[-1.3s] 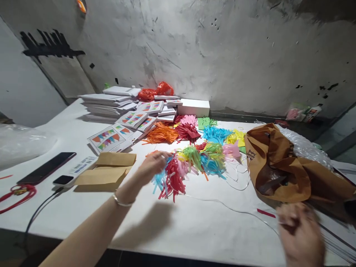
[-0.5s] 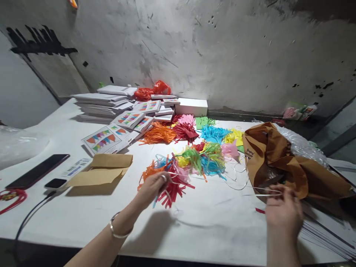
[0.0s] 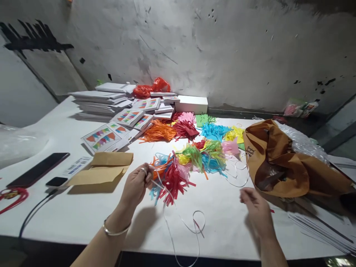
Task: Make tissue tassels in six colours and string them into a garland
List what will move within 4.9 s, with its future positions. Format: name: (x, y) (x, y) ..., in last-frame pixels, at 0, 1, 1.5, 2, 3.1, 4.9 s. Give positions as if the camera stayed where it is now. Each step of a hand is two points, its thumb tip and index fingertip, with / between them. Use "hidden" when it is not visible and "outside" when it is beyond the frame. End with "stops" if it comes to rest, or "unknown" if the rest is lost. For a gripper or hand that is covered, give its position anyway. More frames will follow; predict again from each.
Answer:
left hand: (151, 163)/(153, 171) (196, 215)/(198, 214) (172, 209)/(173, 219) (163, 230)/(167, 240) (203, 222)/(206, 229) (169, 199)/(174, 199)
right hand: (243, 193)/(243, 194) (203, 214)/(202, 220) (226, 199)/(227, 204) (243, 199)/(246, 201) (214, 217)/(211, 224) unknown

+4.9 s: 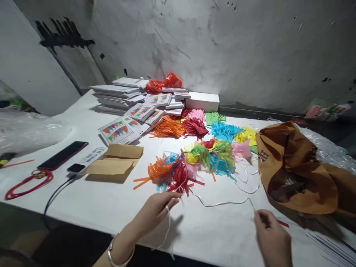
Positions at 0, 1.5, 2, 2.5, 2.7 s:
multicoloured tassel garland on white string: (188, 164) (187, 164) (187, 171) (208, 185) (212, 189)
left hand: (175, 198)/(180, 197) (199, 192)/(207, 199) unknown

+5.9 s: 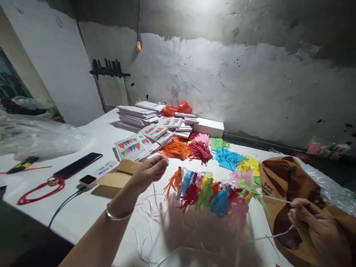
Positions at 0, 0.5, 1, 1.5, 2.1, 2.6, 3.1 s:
multicoloured tassel garland on white string: (209, 196) (204, 210) (206, 194) (203, 207) (212, 214) (205, 184) (171, 187)
left hand: (167, 160)/(163, 167) (170, 156)/(166, 162) (186, 160)/(185, 168) (212, 256)/(216, 249) (237, 232)/(242, 230) (212, 167)/(208, 169) (199, 162)/(191, 168)
right hand: (297, 208)/(297, 207) (277, 199)/(279, 205) (254, 185)/(256, 197) (218, 233)/(216, 249) (250, 247)/outside (349, 255)/outside (275, 189)/(275, 189)

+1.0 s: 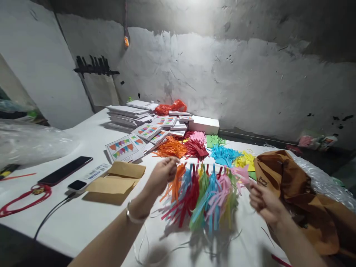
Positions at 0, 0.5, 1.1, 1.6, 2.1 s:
multicoloured tassel garland on white string: (201, 193) (199, 206) (209, 212) (201, 183) (166, 188)
left hand: (180, 160)/(180, 168) (209, 254)/(214, 246) (233, 228)/(238, 226) (207, 165)/(204, 167) (194, 161)/(186, 168)
right hand: (249, 181)/(251, 193) (215, 231)/(213, 247) (246, 242)/(247, 266) (338, 242)/outside (269, 183)/(269, 184)

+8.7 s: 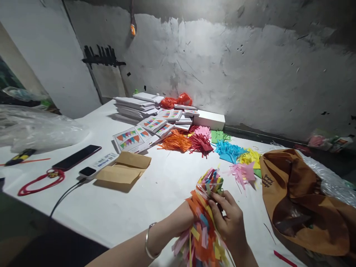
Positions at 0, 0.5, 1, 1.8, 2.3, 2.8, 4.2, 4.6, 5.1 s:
multicoloured tassel garland on white string: (203, 222) (196, 219) (176, 206) (177, 189) (177, 182) stops
left hand: (215, 207)/(221, 195) (205, 209)/(210, 198) (173, 193)/(177, 187) unknown
right hand: (213, 201)/(208, 196) (213, 201)/(209, 197) (176, 204)/(179, 185) (322, 264)/(313, 245) outside outside outside outside outside

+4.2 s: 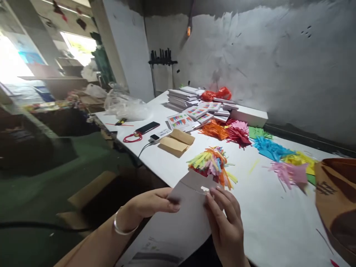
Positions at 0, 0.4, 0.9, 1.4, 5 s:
flat white printed packaging box: (172, 226) (175, 213) (198, 220) (223, 227) (245, 232)
right hand: (214, 211)/(210, 199) (207, 200)/(200, 194) (219, 204)/(209, 203) (254, 228)/(251, 215) (267, 203)/(270, 205)

